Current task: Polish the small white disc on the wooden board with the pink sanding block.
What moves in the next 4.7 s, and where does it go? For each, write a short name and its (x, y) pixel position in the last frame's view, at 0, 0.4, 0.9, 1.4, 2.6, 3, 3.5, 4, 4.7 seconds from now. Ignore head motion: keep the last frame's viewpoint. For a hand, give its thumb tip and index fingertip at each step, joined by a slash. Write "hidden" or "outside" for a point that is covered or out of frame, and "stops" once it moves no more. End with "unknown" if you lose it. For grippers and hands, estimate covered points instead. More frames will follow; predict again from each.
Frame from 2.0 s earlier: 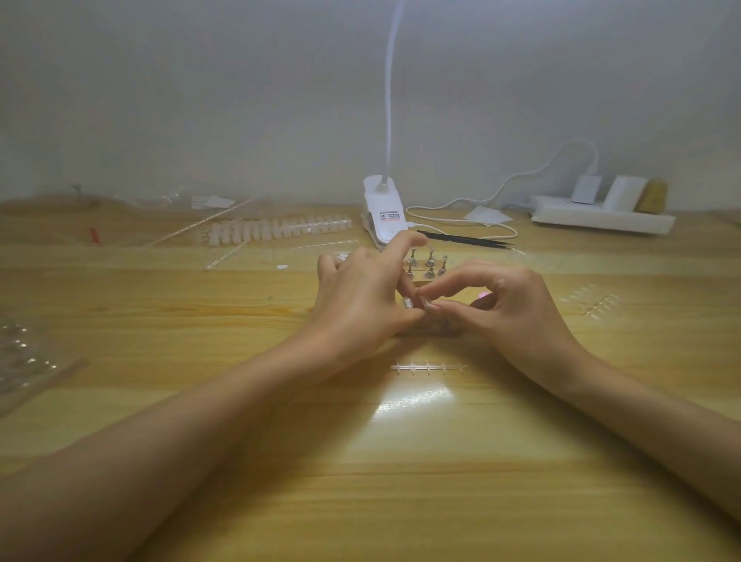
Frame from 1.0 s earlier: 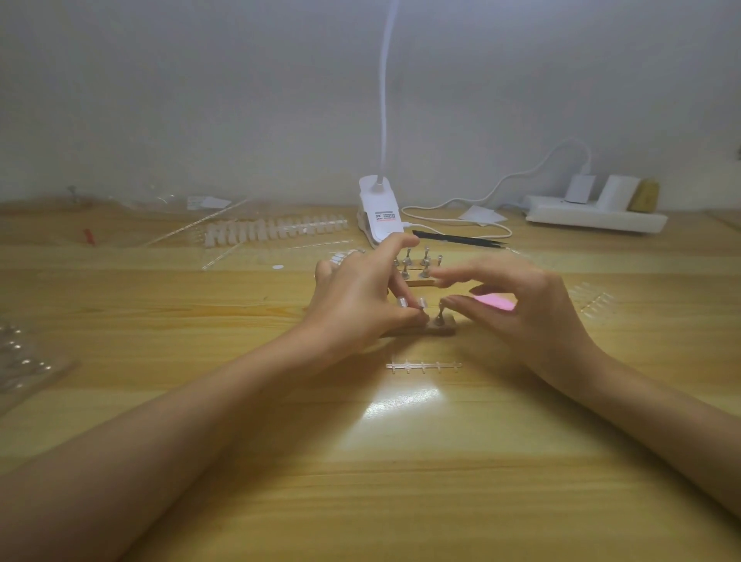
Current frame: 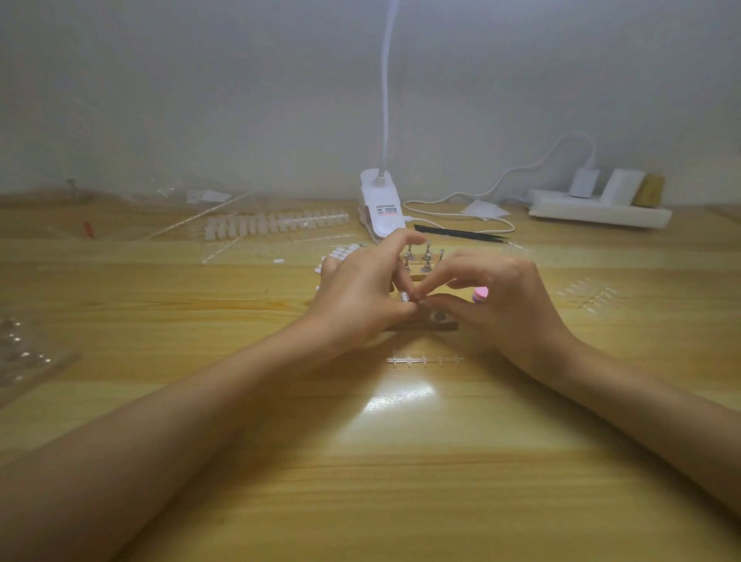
clear artificial nail tip: hidden hidden hidden hidden hidden hidden (400, 343) (418, 344) (413, 347)
left hand: (439, 299)/(429, 235) (453, 304)/(430, 237) (442, 302)/(429, 239) (437, 300)/(434, 235) (417, 356)/(401, 329) (396, 358)/(383, 357) (409, 339)/(391, 350) (418, 345)/(407, 351) (416, 351)/(406, 343)
right hand: (422, 301)/(419, 294) (427, 303)/(424, 292) (423, 303)/(423, 296) (442, 294)/(425, 287) (425, 367)/(437, 362) (420, 370)/(442, 364) (446, 337)/(442, 353) (408, 272)/(405, 266) (467, 281)/(462, 270)

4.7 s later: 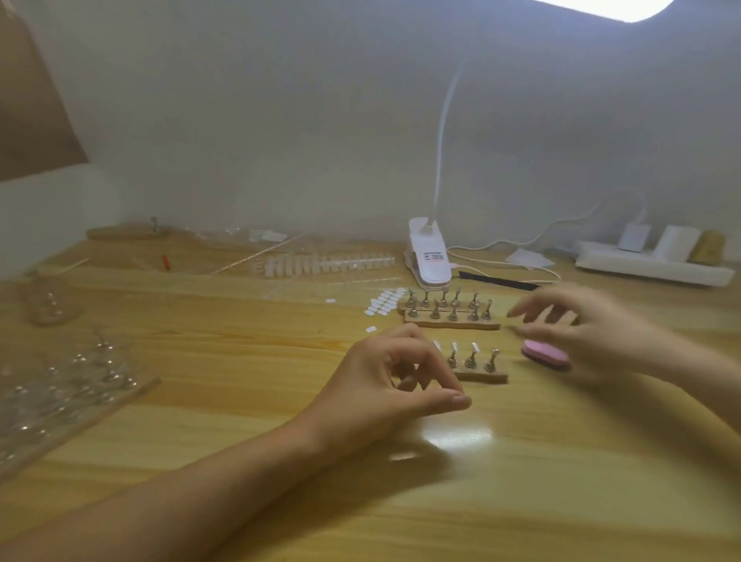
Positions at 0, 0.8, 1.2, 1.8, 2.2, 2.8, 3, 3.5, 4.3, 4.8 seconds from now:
pink sanding block: (545, 355) (470, 399) (477, 388) (481, 378) (470, 396) (468, 396) (460, 417) (467, 401) (488, 373) (482, 381)
clear artificial nail tip: (468, 401) (470, 376) (468, 373) (463, 373) (470, 378) (468, 379) (464, 382) (467, 379) stops
left hand: (471, 406)/(461, 397) (473, 373)/(463, 381) (469, 375)/(460, 383) (468, 374)/(455, 379) (473, 378)/(461, 385) (470, 379)/(458, 385) stops
right hand: (515, 333)/(510, 322) (467, 421)/(472, 385) (476, 385)/(477, 356) (484, 382)/(493, 368) (466, 394)/(486, 375) (464, 395)/(482, 377) (461, 408)/(472, 384) (469, 393)/(482, 377) (488, 369)/(500, 365) (475, 375)/(498, 370)

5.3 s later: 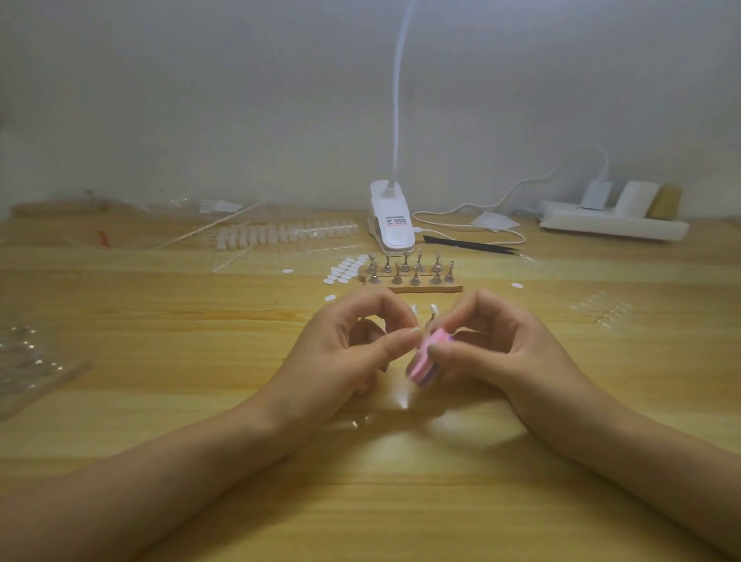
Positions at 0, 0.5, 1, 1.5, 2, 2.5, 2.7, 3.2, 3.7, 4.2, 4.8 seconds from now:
pink sanding block: (428, 357) (423, 364) (421, 366) (427, 359) (428, 354) (435, 350) (430, 362) (428, 370) (430, 364) (435, 346) (429, 373)
right hand: (421, 347)/(445, 334) (424, 342)/(440, 334) (418, 345)/(439, 339) (423, 342)/(440, 334) (422, 349)/(447, 335) (430, 337)/(450, 337) (425, 339)/(450, 338) (420, 348)/(442, 347) (425, 347)/(450, 341) (435, 332)/(451, 334) (427, 337)/(447, 336)

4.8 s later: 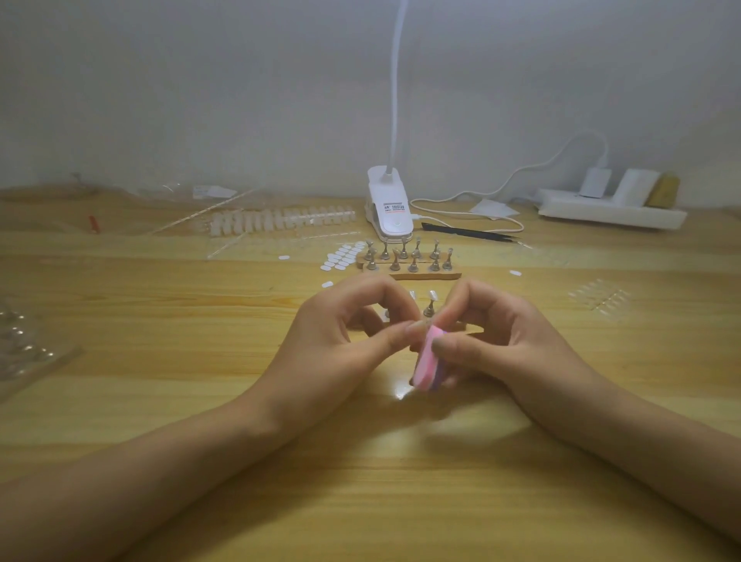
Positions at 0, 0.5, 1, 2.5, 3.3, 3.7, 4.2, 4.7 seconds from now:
pink sanding block: (428, 358) (428, 356) (432, 340) (425, 351) (439, 320) (423, 350) (425, 349) (422, 354)
right hand: (427, 321)/(447, 321) (425, 326)/(445, 324) (428, 320)/(446, 317) (425, 331)/(442, 321) (440, 315)/(451, 309) (422, 332)/(437, 321) (421, 334)/(439, 322) (416, 333)/(436, 327)

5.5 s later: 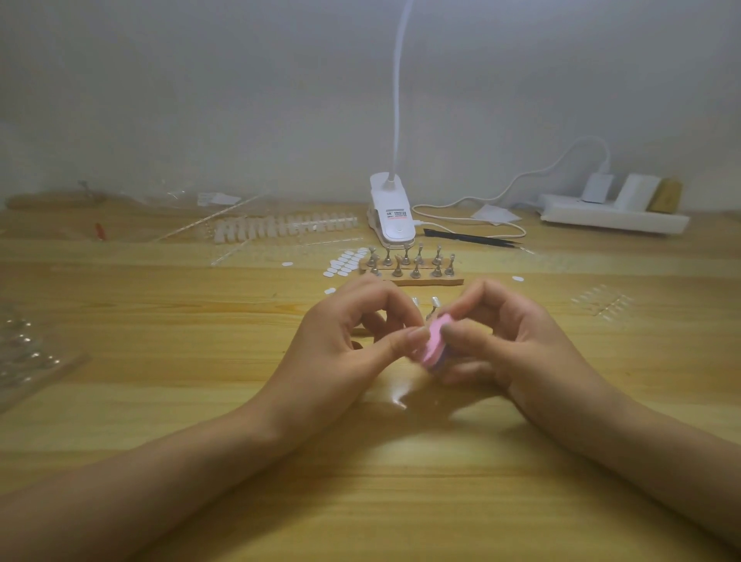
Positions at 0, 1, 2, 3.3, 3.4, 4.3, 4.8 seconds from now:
pink sanding block: (435, 342) (445, 326) (442, 335) (445, 332) (438, 344) (434, 345) (439, 334)
right hand: (430, 326)/(449, 321) (445, 315)/(457, 314) (446, 319)/(454, 318) (453, 317)/(458, 307) (437, 327)/(446, 313) (441, 325)/(433, 279) (448, 317)/(441, 272)

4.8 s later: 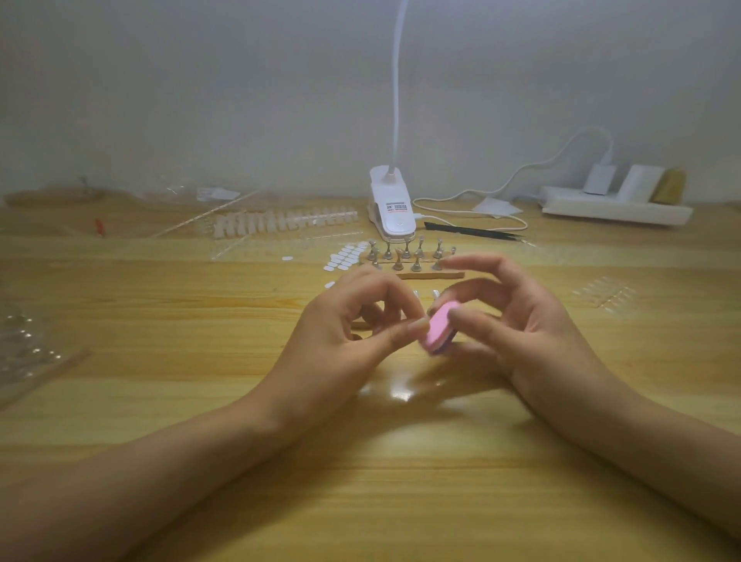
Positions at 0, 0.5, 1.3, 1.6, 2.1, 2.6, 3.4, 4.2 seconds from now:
pink sanding block: (440, 327) (451, 317) (499, 259) (504, 289) hidden hidden hidden (508, 292)
clear artificial nail tip: (428, 324) (419, 326) (425, 340) (423, 337) (428, 351) (437, 333) (471, 318) (454, 297)
left hand: (437, 329)/(425, 331) (428, 313)/(418, 332) (440, 331)/(421, 342) (436, 326)/(423, 338) (443, 339)/(431, 347) (461, 315)/(444, 336) (471, 297)/(485, 243) (464, 293)/(466, 223)
right hand: (448, 309)/(441, 264) (455, 298)/(455, 264) (516, 249)/(520, 220) (495, 285)/(493, 256) (431, 364)/(438, 335) (436, 338)/(447, 325) (474, 320)/(469, 311) (453, 297)/(456, 290)

